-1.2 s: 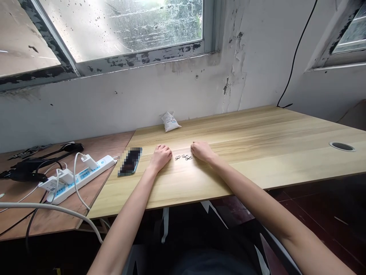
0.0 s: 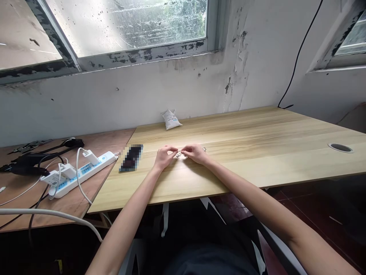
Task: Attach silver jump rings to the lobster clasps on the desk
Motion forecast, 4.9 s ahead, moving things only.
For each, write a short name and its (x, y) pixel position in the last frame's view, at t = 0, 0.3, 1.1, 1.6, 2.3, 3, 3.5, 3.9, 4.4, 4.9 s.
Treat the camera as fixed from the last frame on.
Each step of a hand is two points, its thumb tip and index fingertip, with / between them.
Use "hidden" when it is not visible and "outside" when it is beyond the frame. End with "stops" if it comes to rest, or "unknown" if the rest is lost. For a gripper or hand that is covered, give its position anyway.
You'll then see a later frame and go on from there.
small silver lobster clasp: (180, 152) (180, 153) (178, 154) (180, 153) (179, 153) (179, 154) (182, 154) (200, 148) hidden hidden
small metal jump ring: hidden hidden hidden hidden hidden hidden (178, 153) (170, 151) (162, 154) hidden
left hand: (178, 152)/(178, 151) (180, 152)/(179, 153) (180, 151)/(179, 151) (181, 150)/(180, 151) (180, 153)/(179, 151) (179, 152)/(178, 152) (179, 154)/(179, 155) (169, 155)/(169, 153) (162, 155)/(162, 156) (171, 150)/(171, 150)
right hand: (180, 152)/(181, 154) (181, 152)/(181, 153) (177, 157)/(176, 155) (179, 154)/(177, 153) (180, 153)/(178, 153) (180, 155)/(178, 155) (184, 152)/(183, 156) (201, 146)/(200, 148) (193, 149)/(194, 154) (190, 145)/(189, 148)

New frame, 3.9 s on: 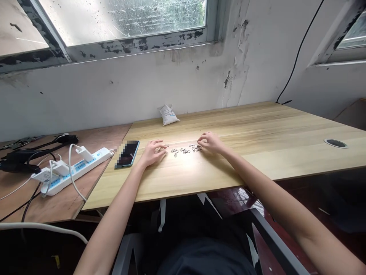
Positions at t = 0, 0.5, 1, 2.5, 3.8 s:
small metal jump ring: (166, 147) (159, 150) hidden hidden hidden
small silver lobster clasp: hidden hidden (187, 142) (182, 143) (178, 144)
left hand: (166, 151)/(166, 149) (159, 151)/(158, 152) (168, 146)/(168, 146) (171, 144)/(172, 144) (176, 145)/(175, 146)
right hand: (198, 142)/(198, 144) (190, 145)/(191, 150) (187, 141)/(187, 144) (184, 144)/(182, 144) (179, 144)/(178, 145)

